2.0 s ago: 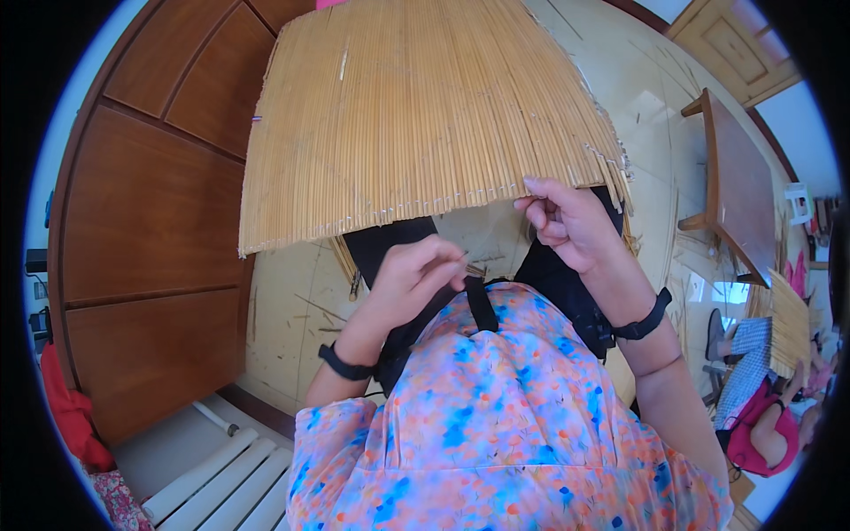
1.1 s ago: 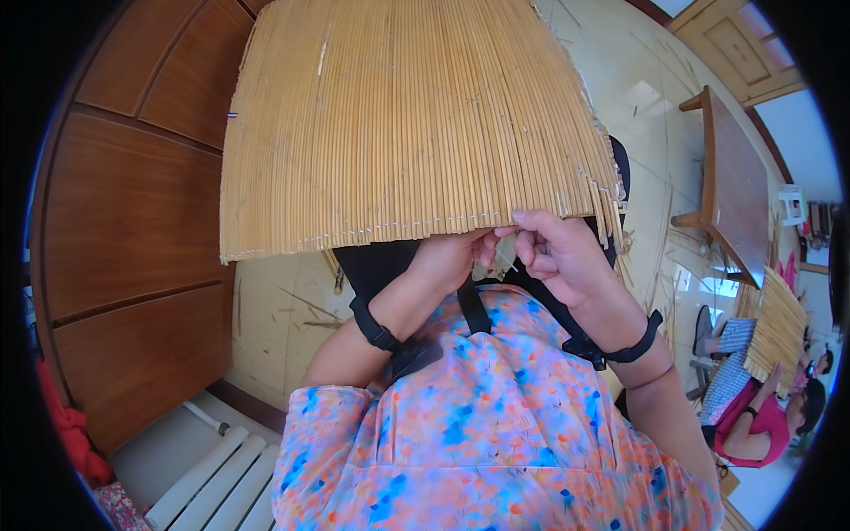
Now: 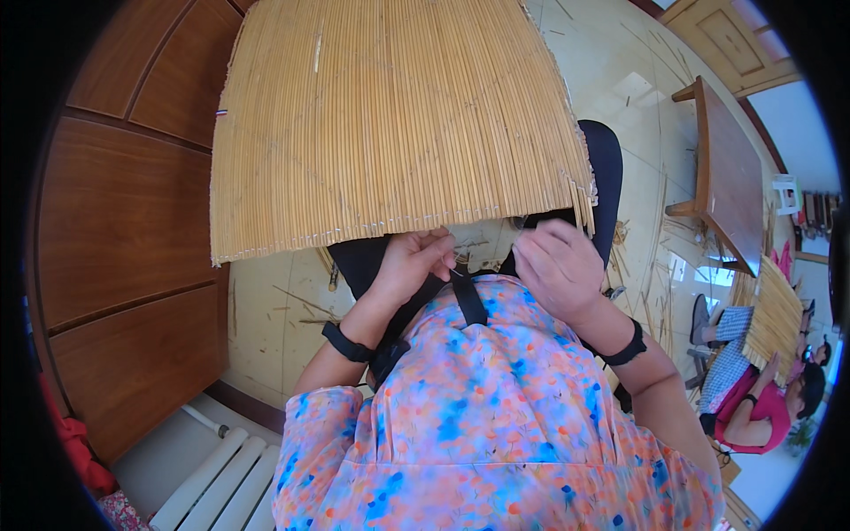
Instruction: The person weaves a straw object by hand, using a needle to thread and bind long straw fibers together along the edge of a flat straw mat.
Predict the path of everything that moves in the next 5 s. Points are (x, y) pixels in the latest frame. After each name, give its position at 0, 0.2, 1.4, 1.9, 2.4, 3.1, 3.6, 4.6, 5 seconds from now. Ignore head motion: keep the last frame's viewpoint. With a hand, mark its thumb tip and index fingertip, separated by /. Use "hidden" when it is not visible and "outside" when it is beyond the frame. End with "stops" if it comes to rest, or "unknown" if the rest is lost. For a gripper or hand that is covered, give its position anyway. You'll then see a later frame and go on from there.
flat straw mat: (392, 96) (391, 92) (267, 4) (281, 10) (294, 19) (276, 10) outside outside outside
needle with white thread: (456, 272) hidden hidden hidden hidden (402, 195) (356, 44) outside outside
left hand: (450, 238)/(452, 241) (449, 238)/(449, 240) (354, 101)/(353, 69) (383, 100)/(435, 105) (472, 218)/(487, 197) (380, 203)/(366, 211) (359, 75)/(355, 71) outside outside
right hand: (525, 245)/(519, 231) (527, 213)/(521, 189) unknown

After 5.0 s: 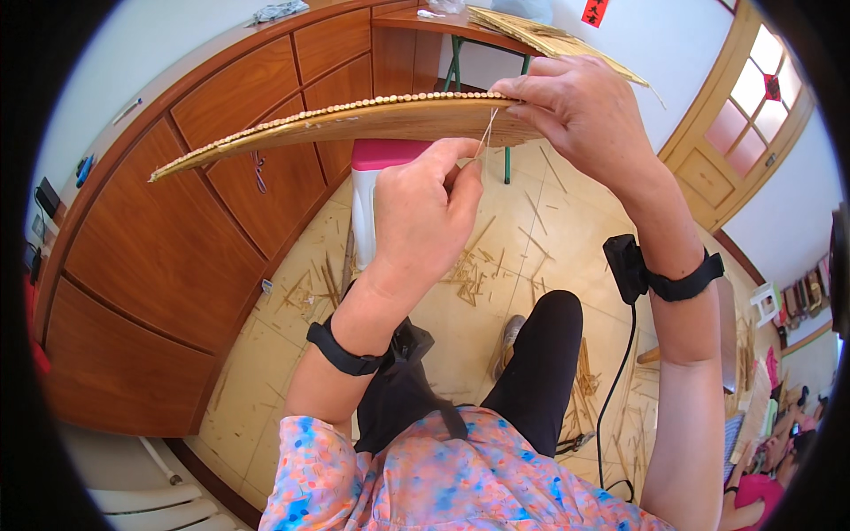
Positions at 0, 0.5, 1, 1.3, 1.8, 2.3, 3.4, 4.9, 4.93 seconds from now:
flat straw mat: (369, 121) (374, 99) (373, 82) (376, 72) (380, 67) (374, 81) (371, 85) (357, 142) (355, 136)
needle with white thread: (485, 135) (488, 119) (501, 89) (504, 89) (510, 69) (499, 58) (488, 65) (453, 199) (451, 190)
left hand: (472, 167)/(474, 151) (474, 154)/(475, 141) (485, 121)/(489, 105) (488, 121)/(489, 105) (496, 103)/(498, 84) (489, 90)/(489, 71) (479, 96)/(484, 81) (452, 212)/(450, 220) (450, 204)/(449, 213)
right hand: (519, 106)/(508, 89) (521, 63)/(509, 48) (526, 38)/(515, 24) (533, 31)/(524, 19) (542, 25)/(533, 11) (528, 38)/(514, 21) (522, 43)/(511, 25) (502, 136)/(489, 123) (503, 131)/(490, 117)

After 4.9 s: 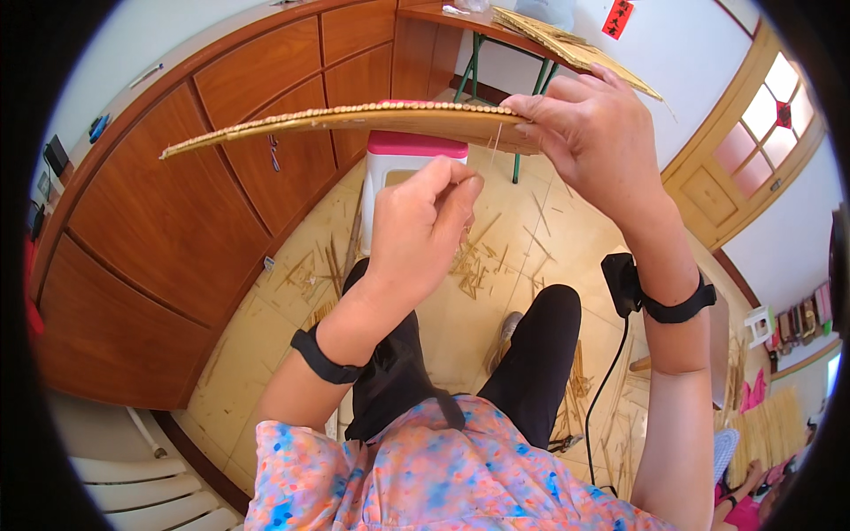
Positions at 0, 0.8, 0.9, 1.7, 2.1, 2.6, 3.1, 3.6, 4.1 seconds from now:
flat straw mat: (379, 118) (382, 104) (382, 104) (385, 116) (408, 208) (416, 238) (421, 245) (420, 251) (421, 255)
needle with white thread: (478, 173) (499, 119) (500, 119) (503, 146) (464, 315) hidden hidden hidden hidden
left hand: (477, 186)/(474, 195) (490, 145)/(490, 136) (491, 145)/(491, 136) (498, 176)/(498, 177) (457, 332)/(463, 323) (458, 358)/(464, 351) stops
right hand: (532, 123)/(521, 109) (542, 98)/(525, 77) (542, 98)/(525, 77) (542, 131)/(527, 109) (502, 311)/(494, 287) (487, 377)/(484, 372) (482, 333)/(480, 342) (483, 336)/(483, 337) (477, 342)/(479, 336)

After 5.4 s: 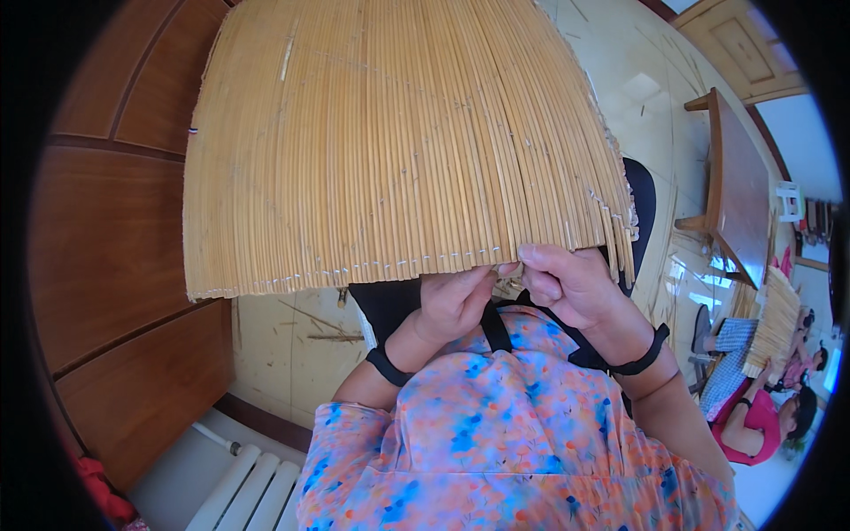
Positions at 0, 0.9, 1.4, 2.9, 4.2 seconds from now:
flat straw mat: (396, 126) (393, 111) (395, 113) (397, 113) (425, 126)
left hand: (483, 272)/(495, 252) (492, 261)/(495, 251) (490, 267)/(498, 253) (488, 255)/(494, 249) (494, 236)/(495, 227)
right hand: (522, 246)/(508, 261) (508, 248)/(508, 240) (509, 253)/(509, 243) (509, 250)/(509, 245) (507, 261)/(511, 265)

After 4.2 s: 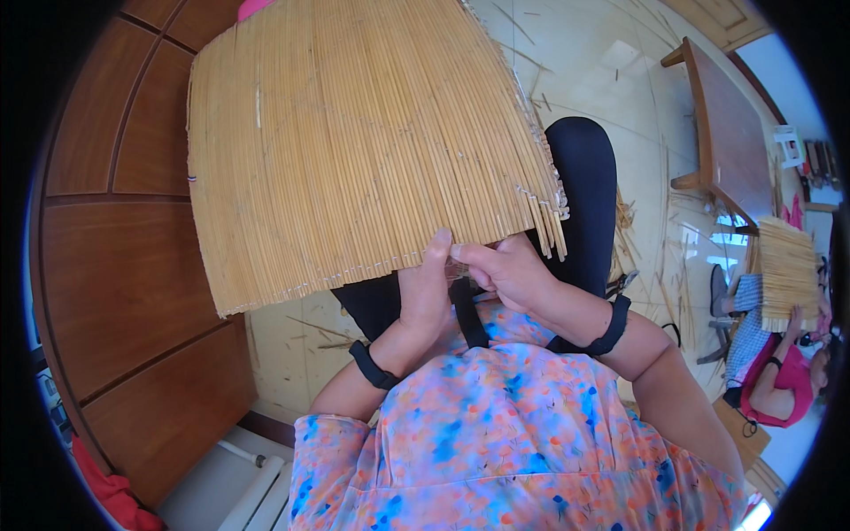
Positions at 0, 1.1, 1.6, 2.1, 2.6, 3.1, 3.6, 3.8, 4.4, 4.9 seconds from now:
flat straw mat: (365, 139) (349, 140) (361, 143) (362, 146) (363, 147) (339, 133) (372, 146) (367, 150) (371, 153) (374, 156)
needle with white thread: hidden hidden hidden hidden (361, 108) (445, 74) (378, 121) (399, 161) (443, 246) (444, 247)
left hand: (438, 228)/(445, 220) (436, 252)/(433, 235) (449, 237)/(443, 232) (429, 203)/(440, 204) (373, 157)/(404, 155) (431, 108)/(462, 112) (346, 125)/(363, 119) (378, 222)/(386, 213) (398, 260)/(425, 242) (402, 268)/(424, 242)
right hand: (454, 250)/(460, 253) (454, 253)/(455, 245) (454, 256)/(457, 257) (453, 256)/(450, 244) (452, 253)/(454, 257) (448, 252)/(456, 272) (450, 263)/(462, 283) stops

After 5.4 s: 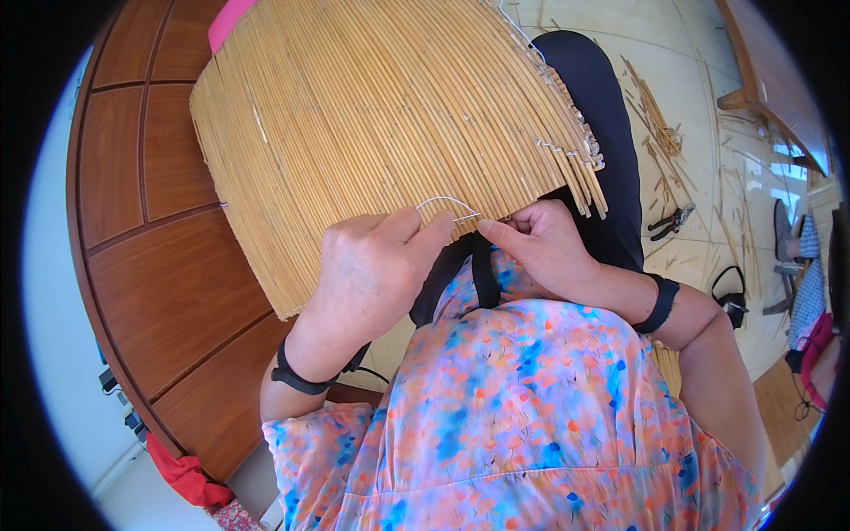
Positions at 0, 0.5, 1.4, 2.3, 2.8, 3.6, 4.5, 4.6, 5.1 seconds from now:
flat straw mat: (379, 133) (380, 133) (378, 132) (375, 124) (372, 111) (369, 108) (357, 109) (352, 112) (318, 141)
needle with white thread: (465, 218) (464, 218) hidden hidden hidden hidden hidden (499, 213) hidden
left hand: (423, 248)/(442, 220) (422, 248)/(440, 219) (442, 242)/(442, 241) (449, 235)/(449, 232) (460, 237)/(458, 233) (493, 234)/(487, 228) (480, 250)/(485, 231) (476, 285)/(484, 269) (480, 226)/(476, 208)
right hand: (479, 226)/(495, 250) (479, 227)/(495, 251) (480, 227)/(493, 253) (480, 225)/(490, 250) (494, 215)/(504, 233) (513, 204)/(504, 233) (520, 183)/(504, 216) (513, 190)/(509, 220) (509, 179)/(502, 208)

